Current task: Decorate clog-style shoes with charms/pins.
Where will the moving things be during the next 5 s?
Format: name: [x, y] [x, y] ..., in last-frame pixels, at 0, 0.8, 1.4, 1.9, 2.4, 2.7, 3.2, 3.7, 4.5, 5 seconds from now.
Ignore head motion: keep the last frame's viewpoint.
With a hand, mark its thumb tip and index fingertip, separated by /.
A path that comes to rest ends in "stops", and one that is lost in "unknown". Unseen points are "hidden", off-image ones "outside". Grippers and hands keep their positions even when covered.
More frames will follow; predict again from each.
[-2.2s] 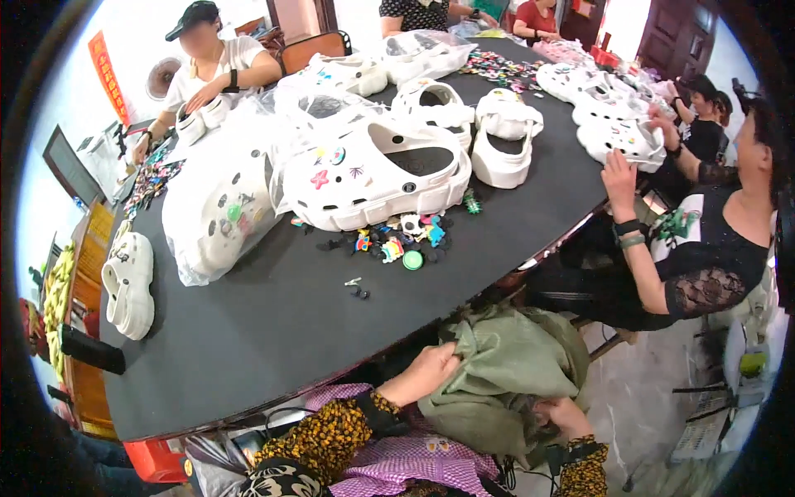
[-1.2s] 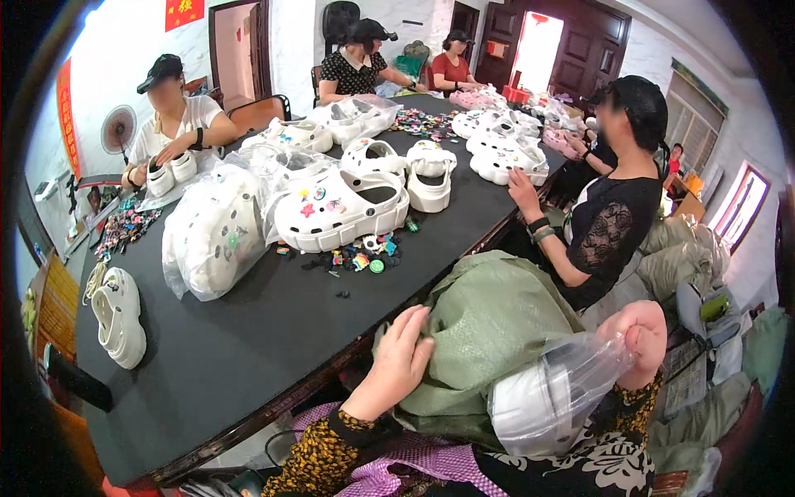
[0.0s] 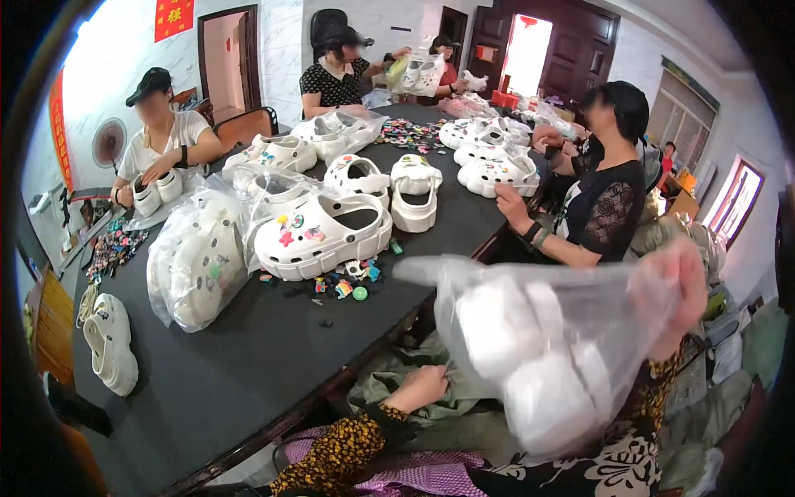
green woven sack: [416, 391] [433, 383] [433, 384] [445, 385] [558, 395] [606, 359] [529, 379] [483, 426] [508, 163] [508, 163]
clear plastic shoe bag: [547, 348] [343, 184] stops
white clog with pink daisy and lollipop charms: [503, 323] [326, 192] [312, 195] stops
white clog with magenta flower and planet charms: [559, 391] [436, 244] [375, 177] stops
left hand: [446, 381]/[441, 376] [421, 397]/[414, 395] [404, 382]/[403, 376] [415, 395]/[418, 385] [330, 399]/[334, 393] [327, 399]/[328, 389] [321, 405]/[323, 398] [312, 409]/[312, 405] [328, 407]/[330, 404] outside/[281, 452]
right hand: [688, 248]/[674, 276] [308, 143]/[325, 142] [465, 340]/[465, 305] [435, 405]/[427, 385] [610, 368]/[613, 361] [634, 344]/[639, 338] [493, 415]/[491, 410] [547, 405]/[548, 407] [591, 389]/[594, 393] [444, 415]/[442, 409]

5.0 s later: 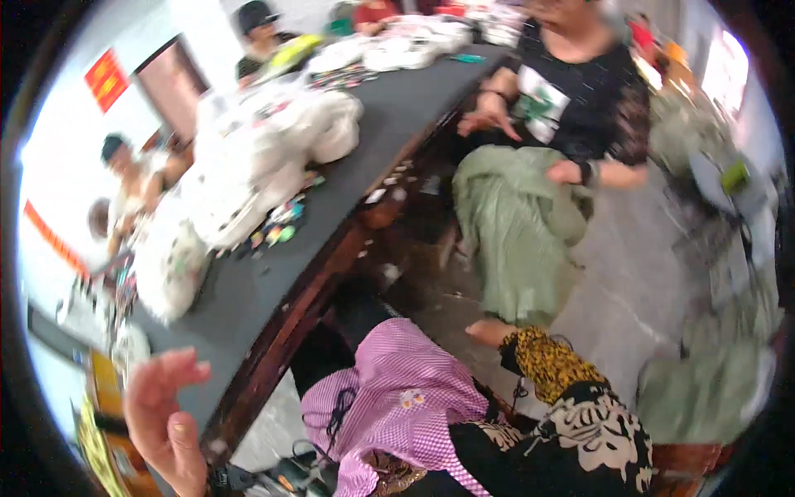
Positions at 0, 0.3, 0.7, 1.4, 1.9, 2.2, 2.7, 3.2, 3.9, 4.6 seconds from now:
clear plastic shoe bag: [255, 143] [255, 143] [255, 143] [255, 143] [255, 143] [255, 143] [275, 157] [242, 126] [229, 133] [197, 287]
white clog with pink daisy and lollipop charms: [242, 151] [242, 151] [242, 151] [242, 151] [242, 151] [242, 151] [267, 170] [233, 156] [217, 170] [165, 310]
white clog with magenta flower and planet charms: [294, 112] [294, 112] [294, 112] [294, 112] [294, 112] [294, 112] [287, 115] [278, 118] [259, 127] [172, 314]
orange pumpkin charm: [231, 128] [231, 128] [231, 128] [231, 128] [231, 128] [231, 128] [225, 146] [220, 162] [212, 190] [135, 310]
purple round charm: hidden hidden hidden hidden [230, 121] [230, 121] [262, 144] [227, 146] [214, 176] [152, 321]
black game controller charm: hidden hidden hidden hidden hidden [247, 105] [256, 119] [264, 132] [243, 147] [214, 275]
right hand: [475, 342]/[473, 336] [456, 349]/[448, 342] [453, 333]/[445, 326] [347, 118]/[333, 113] outside [246, 60]/[244, 56] [250, 111]/[247, 107] [229, 52]/[229, 56] [192, 45]/[190, 52] [108, 213]/[106, 216]

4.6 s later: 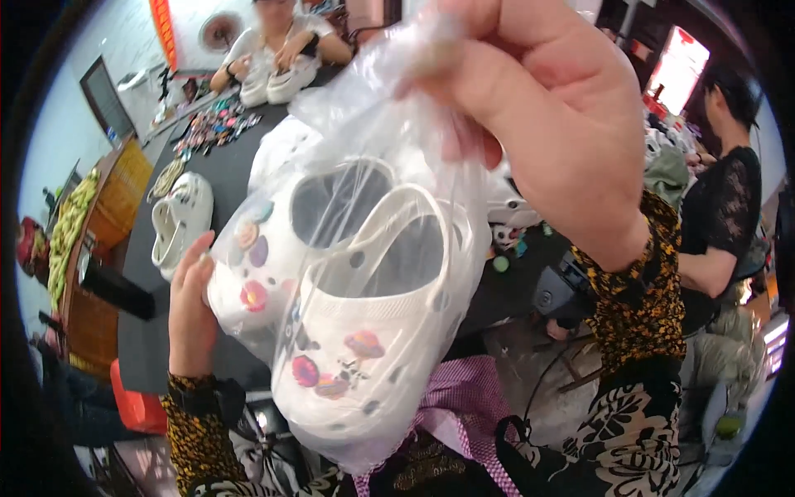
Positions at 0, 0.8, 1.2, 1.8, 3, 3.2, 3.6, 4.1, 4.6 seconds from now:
clear plastic shoe bag: [360, 248] [357, 317] [353, 322] [349, 327] [233, 316] [231, 329] [259, 354] [266, 343] [244, 336]
white clog with pink daisy and lollipop charms: [286, 242] [297, 272] [296, 268] [288, 275] [382, 187] [387, 148] [329, 192] [336, 206] [346, 212]
white clog with magenta flower and planet charms: [366, 329] [374, 375] [370, 374] [364, 333] [422, 281] [400, 276] [352, 315] [373, 318] [386, 326]
orange pumpkin charm: [247, 235] [256, 260] [256, 258] [256, 256] [347, 159] [374, 105] [305, 153] [315, 178] [324, 181]
purple round charm: [258, 251] [263, 272] [264, 269] [263, 265] [351, 180] [370, 117] [296, 173] [312, 196] [317, 200]
black game controller charm: [463, 313] [326, 422] [325, 416] [342, 319] [399, 253] [381, 225] [308, 284] [327, 282] [337, 282]
left hand: [205, 262]/[215, 235] [215, 286]/[228, 282] [216, 288]/[228, 282] [252, 370]/[263, 370] [133, 317]/[139, 328] [127, 324]/[125, 314] [216, 340]/[207, 308] [222, 308]/[221, 276] [252, 357]/[247, 298]
right hand: [404, 108]/[384, 105] [433, 307]/[404, 291] [417, 334]/[384, 318] [390, 250]/[366, 244] [488, 227]/[480, 215] [476, 230]/[475, 210] [402, 265]/[401, 253] [410, 277]/[415, 262] [423, 284]/[421, 270]

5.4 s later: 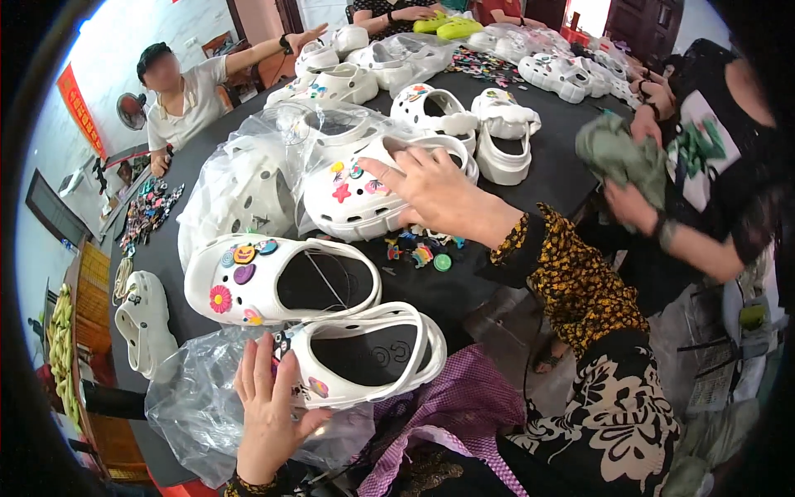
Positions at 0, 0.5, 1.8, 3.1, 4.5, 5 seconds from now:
white clog with pink daisy and lollipop charms: [280, 280] [280, 280] [278, 270] [359, 341] [316, 345] [311, 346]
white clog with magenta flower and planet charms: [354, 358] [359, 362] [341, 346] [273, 342] [279, 266] [278, 280]
white platform clog with pink star charm: [385, 186] [394, 146] [409, 145] stops
orange pumpkin charm: [245, 253] [245, 253] [255, 238] [358, 301] [330, 339] [335, 341]
purple round charm: [244, 273] [244, 273] [256, 255] [339, 310] [314, 328] [314, 331]
black game controller charm: hidden hidden [287, 332] [260, 305] [303, 265] [302, 263]
left hand: [333, 414]/[280, 352] [336, 418]/[283, 354] [387, 395]/[372, 349] [287, 422]/[279, 377] [257, 340]/[264, 298] [229, 377]/[238, 346]
right hand: [402, 212]/[364, 156] [401, 165]/[390, 113] [331, 257]/[302, 221] [428, 392]/[376, 323] [520, 349]/[490, 317] [522, 326]/[487, 285]

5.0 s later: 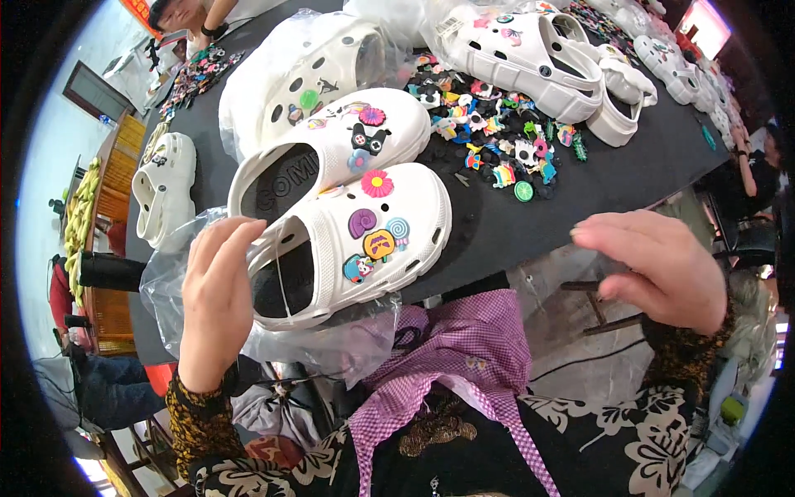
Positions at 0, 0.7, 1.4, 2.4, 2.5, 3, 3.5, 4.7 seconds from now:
white clog with pink daisy and lollipop charms: [348, 242] [350, 238] [340, 227] [334, 230] [338, 231] [330, 242] [330, 244] [349, 236]
left hand: [236, 260]/[256, 223] [341, 278]/[319, 281] [340, 285]/[317, 288] [342, 286]/[322, 286] stops
right hand: [603, 301]/[588, 239] [399, 267]/[384, 227] [336, 239]/[360, 228] [342, 249]/[379, 244] [347, 251]/[389, 247] [346, 220]/[373, 215] [321, 215]/[352, 204] [434, 137]/[465, 145]

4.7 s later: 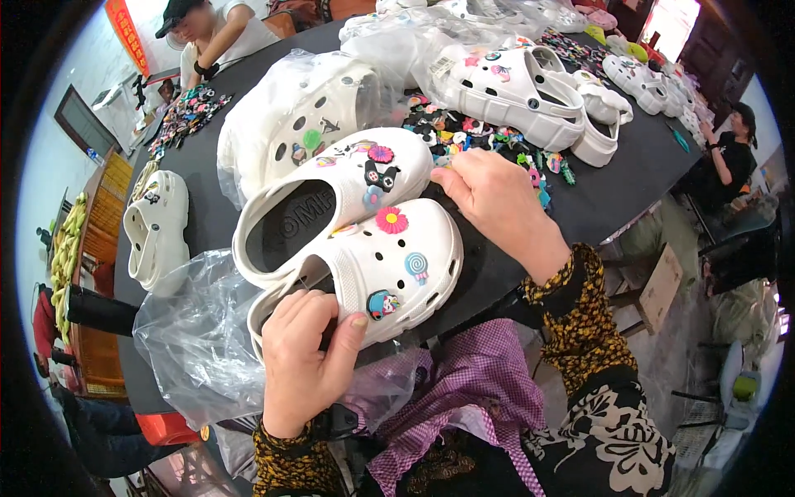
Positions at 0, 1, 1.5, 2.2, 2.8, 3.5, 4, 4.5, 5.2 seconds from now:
black game controller charm: [379, 176] [379, 176] [373, 186] [376, 190] [408, 154] hidden hidden hidden hidden
left hand: [358, 321]/[337, 323] [303, 263]/[297, 212] [312, 263]/[327, 225] [303, 269]/[327, 228] [307, 269]/[328, 227] [309, 270]/[330, 224] [310, 269]/[330, 225] [318, 268]/[336, 225] [317, 270]/[336, 226]
right hand: [437, 174]/[465, 180] [533, 212]/[525, 173] [388, 193]/[359, 177] [385, 199]/[372, 186] [412, 162]/[412, 147] [393, 145]/[379, 137] [370, 151]/[349, 142] [346, 138]/[342, 132] [333, 142]/[345, 135]

